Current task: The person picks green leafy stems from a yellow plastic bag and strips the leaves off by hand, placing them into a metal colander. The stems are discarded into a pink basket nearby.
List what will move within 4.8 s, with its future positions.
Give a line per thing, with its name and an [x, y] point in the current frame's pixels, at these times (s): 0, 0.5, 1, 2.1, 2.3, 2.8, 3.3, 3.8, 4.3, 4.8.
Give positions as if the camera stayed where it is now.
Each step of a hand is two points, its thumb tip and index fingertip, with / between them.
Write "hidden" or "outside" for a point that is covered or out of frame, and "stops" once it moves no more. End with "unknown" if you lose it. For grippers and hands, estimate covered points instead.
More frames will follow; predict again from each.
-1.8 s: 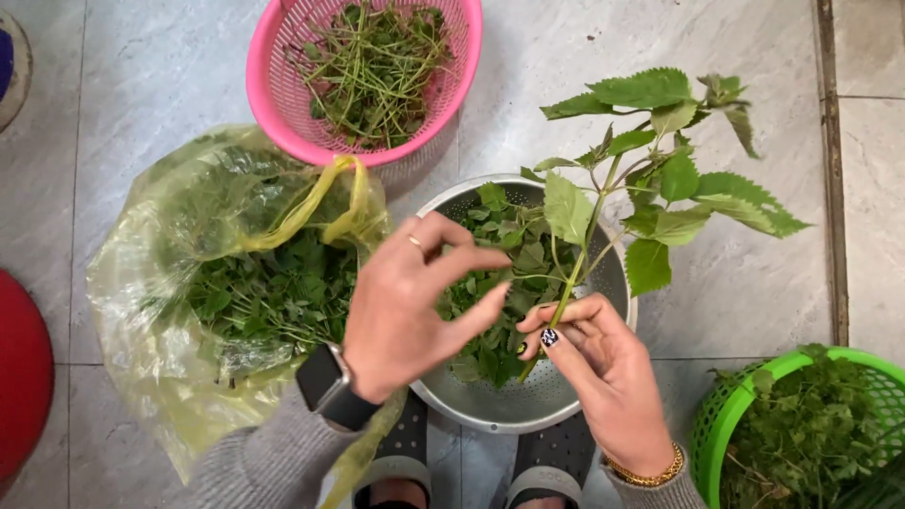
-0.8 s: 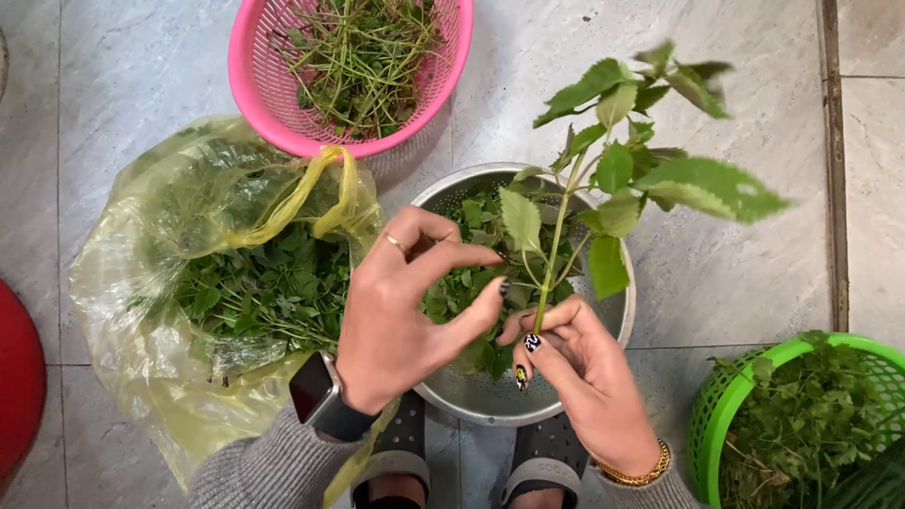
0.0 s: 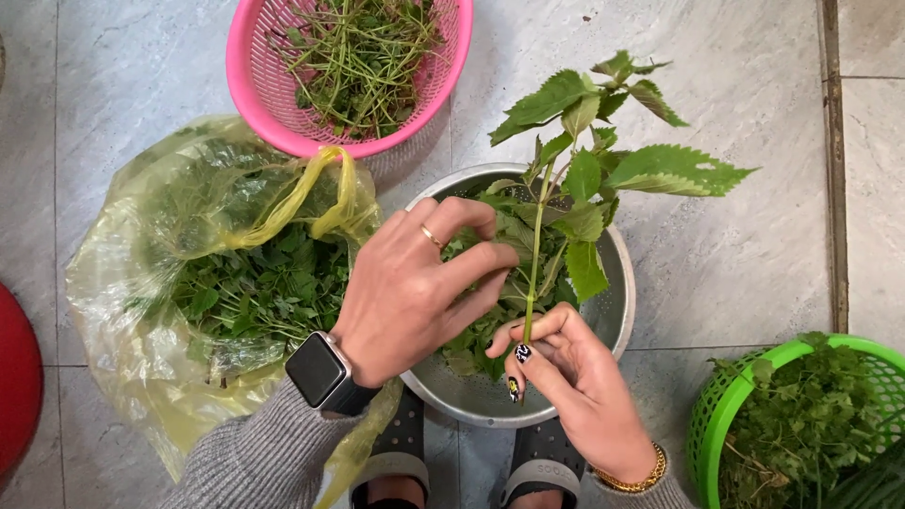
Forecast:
leafy green herb stem: [552, 191] [554, 191] [552, 227] [565, 244] [563, 248] [567, 245] [553, 241] [540, 243] [532, 247] [567, 239]
left hand: [504, 263]/[507, 254] [475, 284]/[472, 287] [529, 327]/[536, 312] [498, 323]/[490, 316] [498, 325]/[487, 324] [481, 331]/[484, 297] [490, 342]/[489, 330] [493, 340]/[483, 327] [490, 351]/[471, 345] [452, 318]/[443, 320]
right hand: [521, 354]/[527, 351] [529, 351]/[531, 353] [540, 346]/[530, 301] [539, 339]/[545, 345] [533, 344]/[542, 347] [536, 346]/[543, 340] [533, 352]/[533, 340] [533, 356]/[534, 340] [523, 354]/[527, 347] [548, 331]/[537, 334]

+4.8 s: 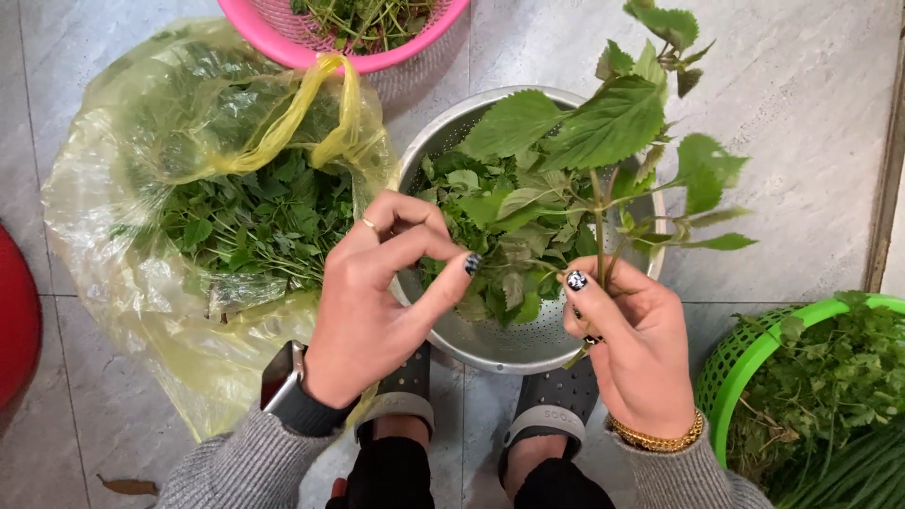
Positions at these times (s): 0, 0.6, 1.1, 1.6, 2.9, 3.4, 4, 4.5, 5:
left hand: [470, 262]/[461, 264] [505, 283]/[480, 241] [499, 282]/[474, 234] [484, 271]/[463, 227] [471, 249]/[478, 234] [504, 282]/[510, 268] [495, 290]/[501, 270] [516, 291]/[521, 276] [527, 289]/[533, 263]
right hand: [574, 280]/[561, 283] [575, 277]/[558, 284] [574, 277]/[560, 284] [576, 276]/[565, 277] [577, 278]/[567, 279] [577, 277]/[567, 281] [581, 272]/[572, 278] [573, 278]/[563, 283] [572, 273]/[584, 308]

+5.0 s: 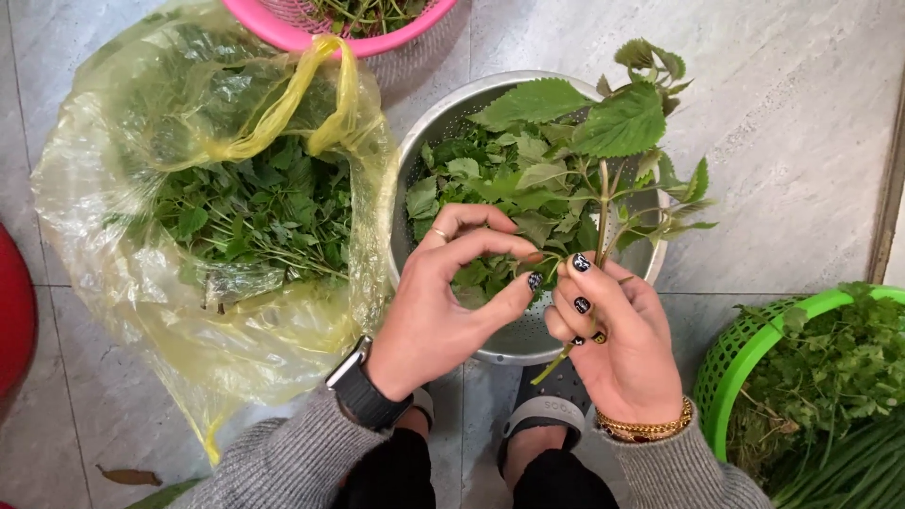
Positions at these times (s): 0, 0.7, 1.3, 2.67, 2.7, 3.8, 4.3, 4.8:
leafy green herb stem: [605, 177] [605, 174] [610, 162] [573, 157] [573, 158] [531, 175] [569, 163] [563, 167]
left hand: [527, 281]/[534, 254] [483, 242]/[499, 221] [466, 236]/[486, 219] [502, 292]/[517, 279] [503, 292]/[515, 279] [500, 325]/[513, 315] [495, 279]/[515, 263] [489, 287]/[469, 256]
right hand: [573, 265]/[585, 299] [574, 267]/[556, 256] [597, 258]/[591, 215] [549, 283]/[540, 250] [550, 284]/[540, 256] [528, 304]/[520, 298] [551, 288]/[545, 277] [550, 285]/[539, 271]

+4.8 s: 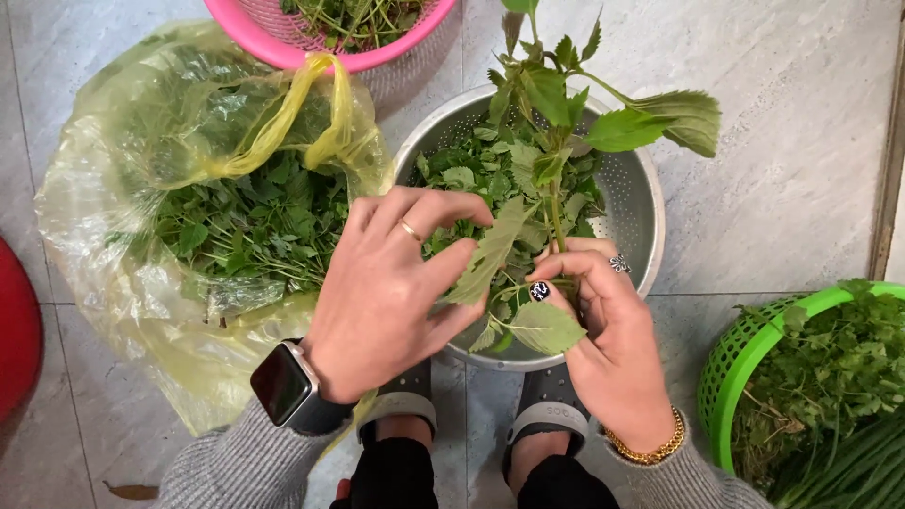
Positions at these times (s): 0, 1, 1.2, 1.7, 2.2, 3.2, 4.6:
leafy green herb stem: [552, 177] [560, 171] [554, 172] [551, 176] [590, 163] [586, 163] [598, 159]
left hand: [483, 297]/[461, 267] [503, 292]/[497, 287] [502, 293]/[498, 276] [498, 299]/[490, 278] [455, 278]/[446, 258] [480, 285]/[488, 274] [504, 296]/[508, 284]
right hand: [543, 293]/[532, 280] [547, 289]/[537, 275] [540, 290]/[535, 278] [542, 290]/[535, 280] [561, 278]/[558, 264] [555, 281]/[558, 267] [567, 274]/[570, 264]

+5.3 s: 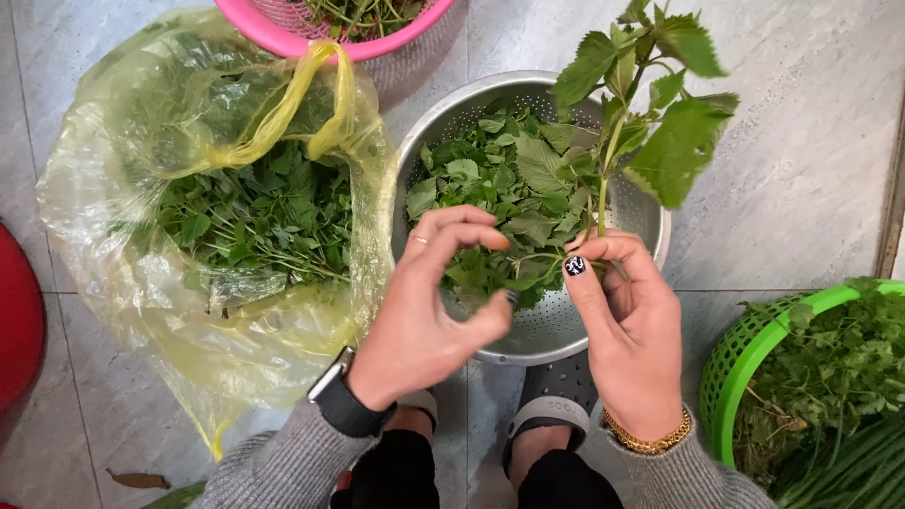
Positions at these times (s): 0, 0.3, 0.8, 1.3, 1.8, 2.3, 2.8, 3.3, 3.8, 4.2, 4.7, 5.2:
leafy green herb stem: [611, 156] [597, 155] [608, 148] [543, 159] [564, 207] [567, 216] [551, 232] [542, 247] stops
left hand: [501, 299]/[503, 254] [519, 290]/[522, 282] [506, 286]/[517, 264] [526, 265]/[532, 249] [550, 298]/[539, 305] [512, 264]/[519, 246] [492, 246]/[507, 269] [483, 284]/[505, 282] [502, 295]/[499, 277] [492, 280]/[497, 272] [497, 298]/[495, 289] [501, 281]/[510, 261]
right hand: [571, 268]/[574, 257] [562, 273]/[563, 264] [570, 271]/[568, 259] [559, 311]/[542, 300] [560, 277]/[553, 262] [560, 279]/[551, 270] [548, 279]/[543, 285] [538, 285]/[534, 299] [537, 285]/[529, 297] [532, 290]/[525, 291] [535, 291]/[529, 290] [534, 291]/[527, 299]

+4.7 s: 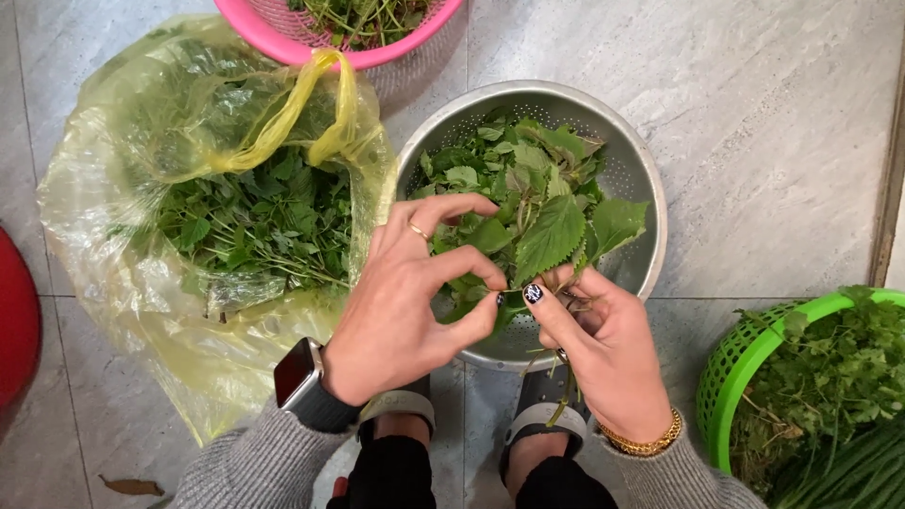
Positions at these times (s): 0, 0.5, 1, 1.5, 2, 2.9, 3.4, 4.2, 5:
left hand: [496, 302]/[494, 293] [499, 285]/[508, 265] [494, 282]/[502, 272] [504, 311]/[506, 303] [474, 279]/[467, 251] [473, 259]/[497, 235] [478, 281]/[475, 237] [508, 281]/[509, 251] [504, 269]/[506, 260]
right hand: [533, 296]/[527, 295] [532, 296]/[524, 303] [535, 290]/[526, 297] [539, 290]/[533, 292] [558, 278]/[546, 284] [531, 293]/[539, 301] [533, 296]/[518, 291] stops

